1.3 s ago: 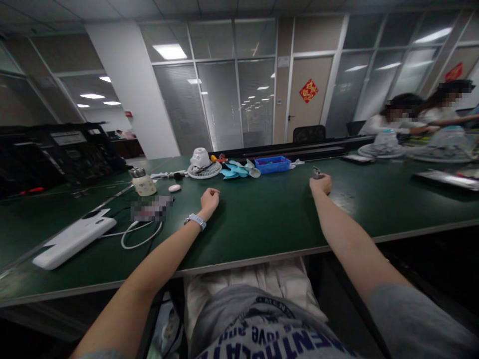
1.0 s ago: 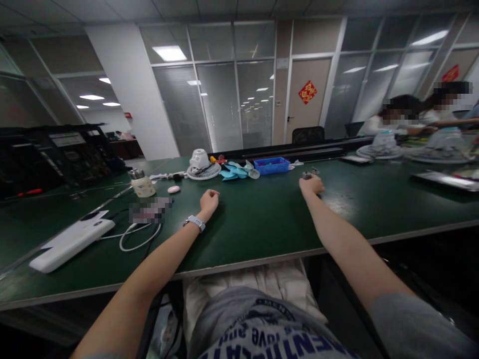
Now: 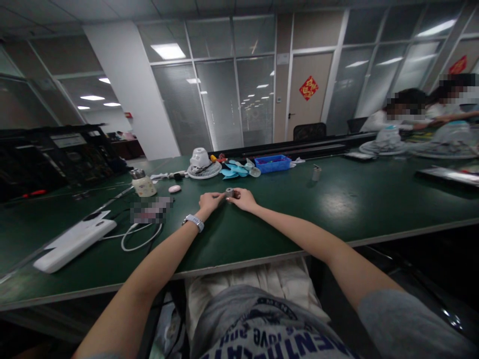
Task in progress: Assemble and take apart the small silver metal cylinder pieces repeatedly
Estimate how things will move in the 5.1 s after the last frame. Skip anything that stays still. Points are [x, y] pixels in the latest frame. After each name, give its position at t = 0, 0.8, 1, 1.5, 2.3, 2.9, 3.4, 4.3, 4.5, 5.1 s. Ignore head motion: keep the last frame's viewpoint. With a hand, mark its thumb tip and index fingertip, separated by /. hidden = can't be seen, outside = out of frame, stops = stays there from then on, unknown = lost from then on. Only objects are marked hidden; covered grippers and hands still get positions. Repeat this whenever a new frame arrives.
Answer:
silver metal cylinder: [317, 174] [317, 174] [317, 174] [317, 174] [317, 174] [317, 174] [317, 174] [291, 172] [286, 172] [230, 193]
silver metal cylinder: [229, 193] [331, 176] [329, 176] [330, 174] [328, 178] stops
tiny metal pin: hidden hidden hidden hidden [224, 202] [293, 163] [327, 167] hidden hidden hidden
left hand: [225, 192]/[224, 194] [227, 198]/[226, 196] [225, 199]/[225, 195] [225, 200]/[225, 196] [217, 193]/[217, 191] [217, 196]/[218, 193] [217, 197]/[219, 194] [218, 197]/[220, 195] [219, 196]/[220, 194] [230, 189]/[227, 184]
right hand: [228, 200]/[228, 192] [324, 179]/[331, 178] [322, 179]/[332, 176] [324, 174]/[337, 167] [224, 202]/[223, 195] [294, 167]/[290, 165] [330, 169]/[328, 167] [311, 172]/[312, 168] [282, 174]/[283, 164] [229, 199]/[229, 180]

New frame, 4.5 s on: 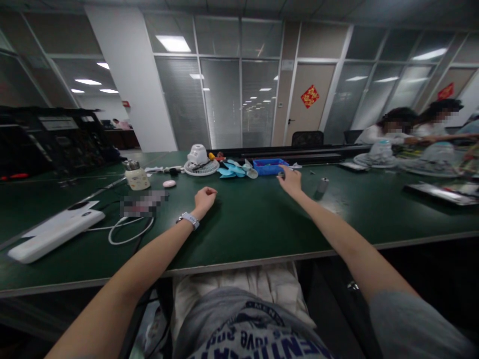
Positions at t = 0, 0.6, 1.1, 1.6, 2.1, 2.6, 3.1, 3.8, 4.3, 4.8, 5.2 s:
silver metal cylinder: [284, 176] [227, 193] [226, 193] [251, 189] [279, 185] [312, 180] stops
tiny metal pin: hidden hidden hidden hidden hidden [220, 197] [219, 198] [307, 173] hidden hidden hidden
left hand: [214, 195]/[216, 193] [227, 188]/[223, 182] [221, 189]/[216, 187] [224, 197]/[219, 194] [209, 189]/[213, 188] [205, 191]/[212, 196] [206, 193]/[213, 198] stops
right hand: [279, 178]/[281, 168] [225, 198]/[226, 179] [224, 200]/[224, 180] [285, 175]/[288, 164] [308, 181]/[315, 174] [228, 196]/[224, 187] [224, 198]/[219, 196] [310, 176]/[308, 172] [312, 176]/[311, 174] [314, 179]/[312, 176] [304, 182]/[306, 181]

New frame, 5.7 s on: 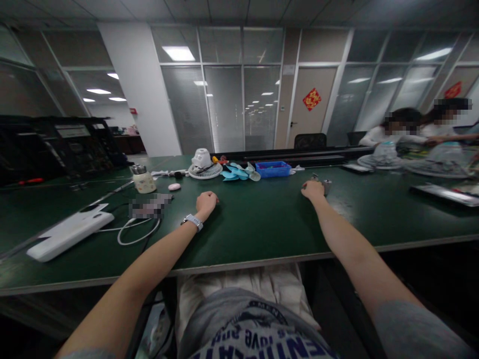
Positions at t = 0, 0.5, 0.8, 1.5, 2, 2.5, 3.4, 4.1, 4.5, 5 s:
silver metal cylinder: [327, 186] [326, 185] [319, 180] [234, 199] [233, 199] [303, 173] [320, 187] stops
tiny metal pin: hidden hidden hidden hidden hidden hidden [227, 201] [316, 167] [322, 177] [320, 178]
left hand: [213, 198]/[218, 201] [213, 198]/[218, 200] [213, 198]/[219, 200] [234, 193]/[230, 187] [227, 195]/[223, 192] [231, 200]/[228, 196] [213, 193]/[217, 193] stops
right hand: [304, 189]/[303, 187] [321, 187]/[334, 183] [312, 180]/[319, 178] [229, 205]/[230, 196] [229, 206]/[231, 196] [296, 174]/[303, 169] [240, 197]/[236, 189] [314, 171]/[313, 166] [325, 179]/[324, 175] [320, 179]/[322, 177]

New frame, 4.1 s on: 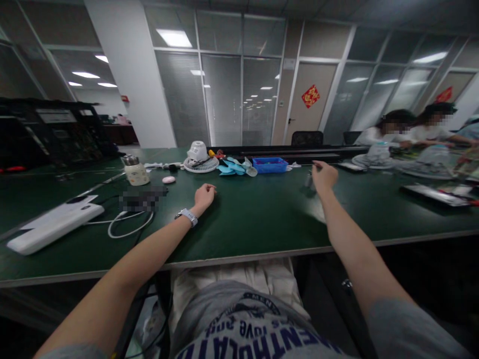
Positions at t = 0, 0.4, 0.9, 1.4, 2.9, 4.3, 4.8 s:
silver metal cylinder: [308, 181] [308, 181] [308, 181] [310, 175] [225, 190] [310, 179] [309, 180]
tiny metal pin: [313, 164] [318, 174] [316, 175] hidden hidden hidden hidden
left hand: [211, 189]/[214, 188] [212, 189]/[215, 188] [212, 189]/[215, 188] [212, 189]/[215, 189] [220, 194]/[217, 189] [215, 186]/[215, 189] [206, 187]/[214, 188]
right hand: [311, 168]/[310, 163] [321, 176]/[319, 172] [315, 176]/[317, 174] [306, 176]/[316, 176] [220, 196]/[227, 193] [307, 181]/[316, 176] [222, 200]/[219, 193]

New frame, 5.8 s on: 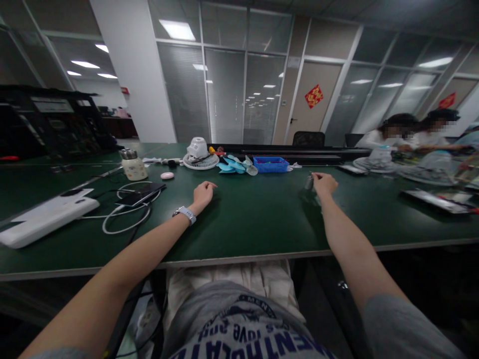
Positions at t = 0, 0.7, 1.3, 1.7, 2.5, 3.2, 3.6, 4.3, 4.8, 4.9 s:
silver metal cylinder: hidden hidden hidden [320, 181] [233, 186] [232, 190] [269, 173] [322, 183] stops
left hand: [210, 186]/[216, 187] [211, 187]/[216, 188] [212, 187]/[217, 189] [212, 187]/[217, 188] [228, 185]/[226, 177] [226, 186]/[221, 179] [226, 195]/[221, 188] [213, 188]/[218, 187] [209, 191]/[215, 194] [210, 191]/[215, 194]
right hand: [314, 175]/[314, 175] [313, 175]/[314, 175] [311, 182]/[318, 170] [311, 184]/[328, 179] [230, 193]/[236, 180] [227, 197]/[229, 187] [261, 175]/[265, 168] [317, 181]/[332, 175] [224, 202]/[215, 197] [222, 202]/[214, 199]

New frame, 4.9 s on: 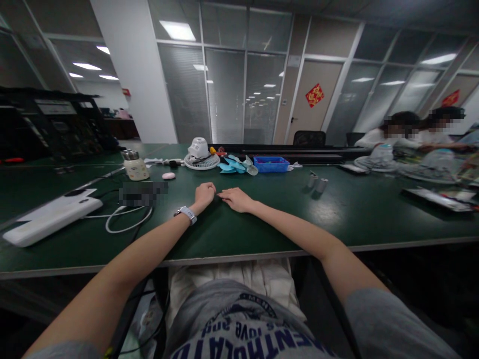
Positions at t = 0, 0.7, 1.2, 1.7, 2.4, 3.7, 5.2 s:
silver metal cylinder: [312, 181] [312, 181] [312, 181] [312, 181] [312, 181] [241, 182] [287, 173]
left hand: [211, 191]/[215, 194] [212, 191]/[217, 194] [214, 192]/[218, 194] [213, 192]/[219, 194] [213, 193]/[219, 195] [225, 184]/[226, 178] [216, 184]/[215, 185]
right hand: [223, 201]/[215, 199] [317, 167]/[322, 150] [328, 176]/[331, 162] [327, 179]/[329, 168] [316, 183]/[329, 173] [239, 186]/[245, 184] [282, 174]/[288, 172]

